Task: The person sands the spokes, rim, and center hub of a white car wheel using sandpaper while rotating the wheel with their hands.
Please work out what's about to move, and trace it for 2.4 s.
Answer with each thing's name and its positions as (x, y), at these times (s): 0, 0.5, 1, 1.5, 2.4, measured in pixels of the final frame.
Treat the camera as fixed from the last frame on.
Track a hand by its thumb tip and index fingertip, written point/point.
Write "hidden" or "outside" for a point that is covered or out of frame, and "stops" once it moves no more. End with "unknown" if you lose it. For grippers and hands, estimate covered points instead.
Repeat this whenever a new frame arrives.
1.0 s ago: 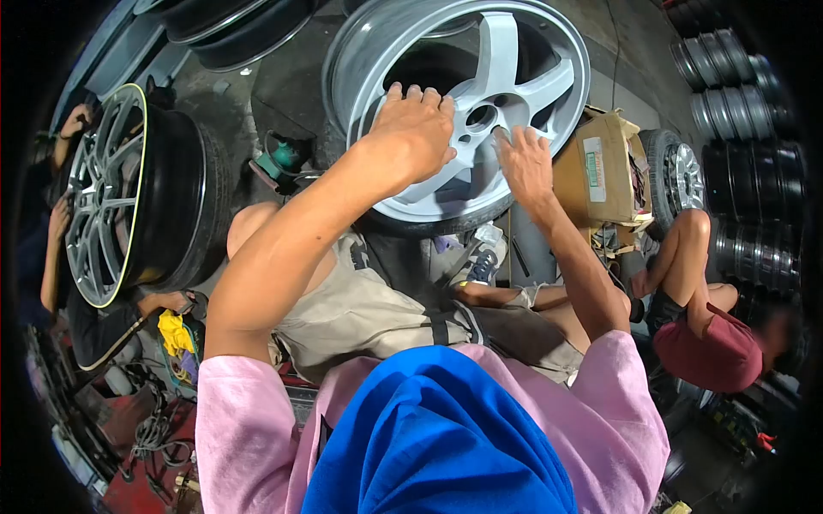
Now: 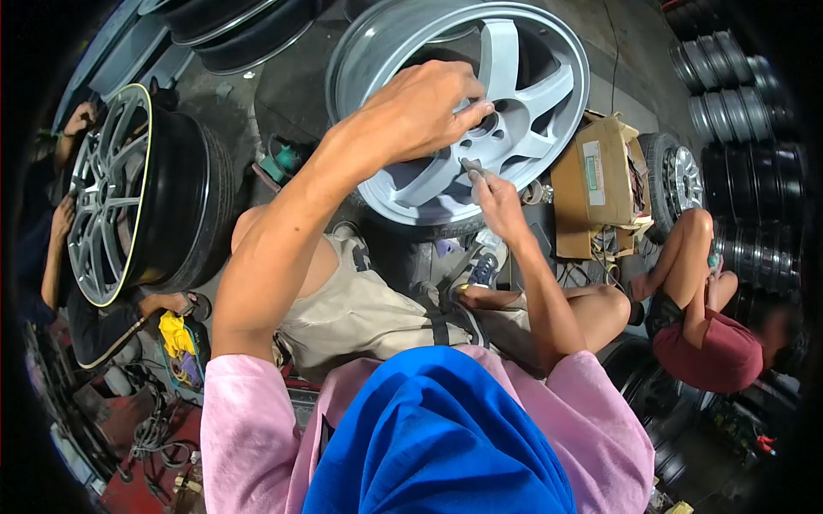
small gray sandpaper piece: (472, 167) (501, 139) (517, 130) (482, 121) (535, 141)
left hand: (487, 110)/(474, 98) (486, 98)/(471, 88) (468, 7)/(451, 12) outside/(426, 3) (415, 63)/(393, 24)
right hand: (480, 176)/(475, 162) (506, 156)/(503, 139) (513, 141)/(514, 123) (483, 135)/(490, 109) (525, 150)/(522, 137)

